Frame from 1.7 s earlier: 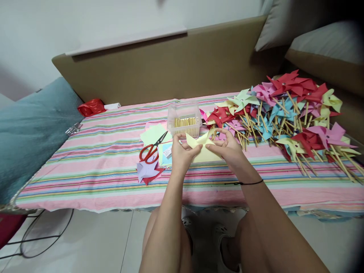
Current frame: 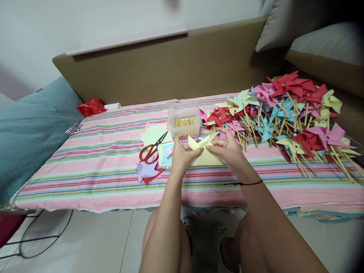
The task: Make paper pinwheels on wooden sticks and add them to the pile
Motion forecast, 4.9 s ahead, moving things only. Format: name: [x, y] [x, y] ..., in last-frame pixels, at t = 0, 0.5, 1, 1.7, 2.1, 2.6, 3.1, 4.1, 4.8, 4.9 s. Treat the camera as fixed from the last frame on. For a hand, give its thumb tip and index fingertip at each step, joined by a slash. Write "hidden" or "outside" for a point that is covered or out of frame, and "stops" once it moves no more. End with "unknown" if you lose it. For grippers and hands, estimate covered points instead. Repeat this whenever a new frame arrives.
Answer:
pale yellow paper pinwheel: [205, 148] [204, 148] [203, 152] [203, 159] [196, 141] [198, 142] [199, 142] [202, 146] stops
left hand: [206, 148]/[188, 138] [203, 147]/[186, 137] [203, 152]/[190, 139] [204, 162]/[193, 145] [194, 143]/[179, 137] [197, 142]/[179, 138] [199, 143]/[181, 137] [203, 146]/[185, 137] stops
right hand: [205, 145]/[214, 129] [204, 146]/[214, 131] [205, 152]/[212, 134] [204, 158]/[206, 138] [212, 135]/[213, 135] [208, 140]/[209, 138] [203, 143]/[205, 141] [203, 146]/[212, 134] [204, 149]/[211, 135] [204, 149]/[211, 136]

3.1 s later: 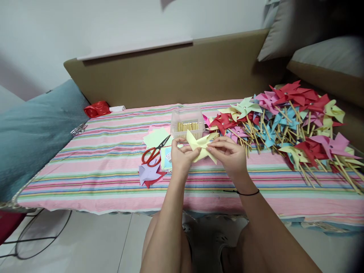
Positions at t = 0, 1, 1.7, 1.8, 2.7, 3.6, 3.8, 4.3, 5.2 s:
pale yellow paper pinwheel: [202, 147] [205, 151] [206, 152] [206, 152] [207, 153] [204, 153] [194, 147] [178, 141] [180, 141]
left hand: [202, 148]/[184, 141] [207, 151]/[189, 142] [207, 152]/[191, 142] [207, 153]/[191, 142] [210, 153]/[193, 141] [205, 153]/[188, 141] [194, 148]/[177, 140] [178, 142]/[165, 140] [179, 142]/[165, 140]
right hand: [207, 148]/[209, 146] [207, 151]/[215, 139] [207, 153]/[214, 140] [207, 154]/[214, 141] [208, 155]/[215, 142] [205, 152]/[213, 139] [210, 142]/[214, 138] [202, 148]/[199, 150] [209, 150]/[208, 152]

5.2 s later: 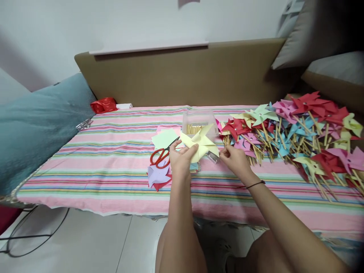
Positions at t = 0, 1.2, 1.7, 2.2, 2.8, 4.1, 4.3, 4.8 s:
pale yellow paper pinwheel: [198, 143] [220, 151] [222, 151] [221, 150] [221, 151] stops
left hand: [199, 144]/[181, 141] [222, 153]/[200, 144] [226, 153]/[203, 143] stops
right hand: [222, 154]/[221, 156] [226, 158]/[227, 157] [225, 156]/[228, 157] [226, 156]/[227, 157] [227, 155]/[227, 156] [227, 156]/[228, 156] [228, 155]/[229, 156] [230, 155]/[238, 149]

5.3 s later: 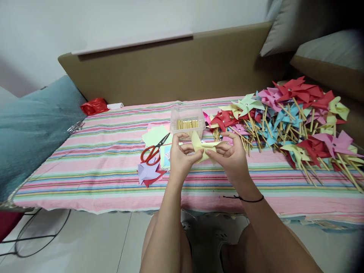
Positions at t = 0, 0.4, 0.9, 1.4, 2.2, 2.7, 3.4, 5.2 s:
pale yellow paper pinwheel: [203, 148] [203, 149] [204, 150] [205, 148] [164, 144] [148, 144] [145, 148] [144, 152]
left hand: [205, 150]/[188, 139] [204, 151]/[189, 137] [206, 152]/[190, 139] [205, 146]/[189, 136] [165, 143]/[153, 143] [147, 144]/[141, 142] [140, 145]/[137, 142] [147, 150]/[141, 146]
right hand: [206, 151]/[221, 136] [206, 150]/[221, 136] [206, 151]/[219, 134] [207, 149]/[220, 132] [209, 142]/[217, 135] [182, 118]/[183, 119] [184, 129]/[188, 128] [184, 130]/[187, 129]

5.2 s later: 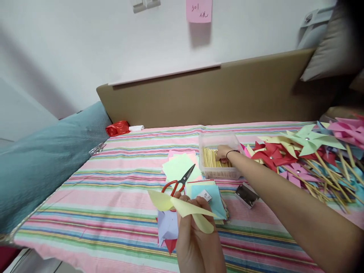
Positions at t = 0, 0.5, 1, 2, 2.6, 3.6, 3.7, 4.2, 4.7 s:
pale yellow paper pinwheel: [182, 207] [181, 201] [234, 205] [293, 242] [288, 235] outside outside outside [306, 269]
wooden stick: hidden hidden [307, 233] [331, 251] [336, 251] outside outside hidden outside
left hand: [185, 204]/[177, 194] [181, 201]/[175, 191] [246, 211]/[217, 181] [310, 244]/[253, 189] [310, 242]/[247, 185] [319, 267]/[247, 194] [318, 266]/[247, 194] outside/[244, 191] outside/[244, 186]

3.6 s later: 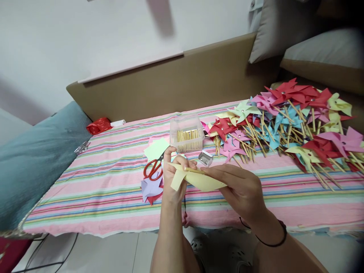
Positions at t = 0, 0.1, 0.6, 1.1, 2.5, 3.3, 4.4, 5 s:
pale yellow paper pinwheel: [190, 177] [190, 177] [188, 180] [189, 174] [191, 148] [186, 152] [190, 146] [189, 141]
wooden stick: [205, 174] [205, 174] [214, 185] [208, 177] [209, 164] [204, 165] [206, 161] [204, 158]
small metal pin: hidden hidden hidden hidden [191, 148] [186, 151] [190, 146] [189, 141]
left hand: [188, 169]/[174, 150] [187, 169]/[174, 150] [185, 169]/[171, 148] [190, 170]/[172, 146] [186, 158]/[183, 156] [193, 157]/[196, 166] [196, 160]/[190, 160] [211, 159]/[210, 159]
right hand: [217, 176]/[199, 172] [218, 177]/[199, 172] [213, 179]/[195, 175] [210, 178]/[197, 174] [214, 173]/[213, 174] [211, 174]/[211, 175] [213, 171]/[213, 173] [209, 169]/[209, 170]

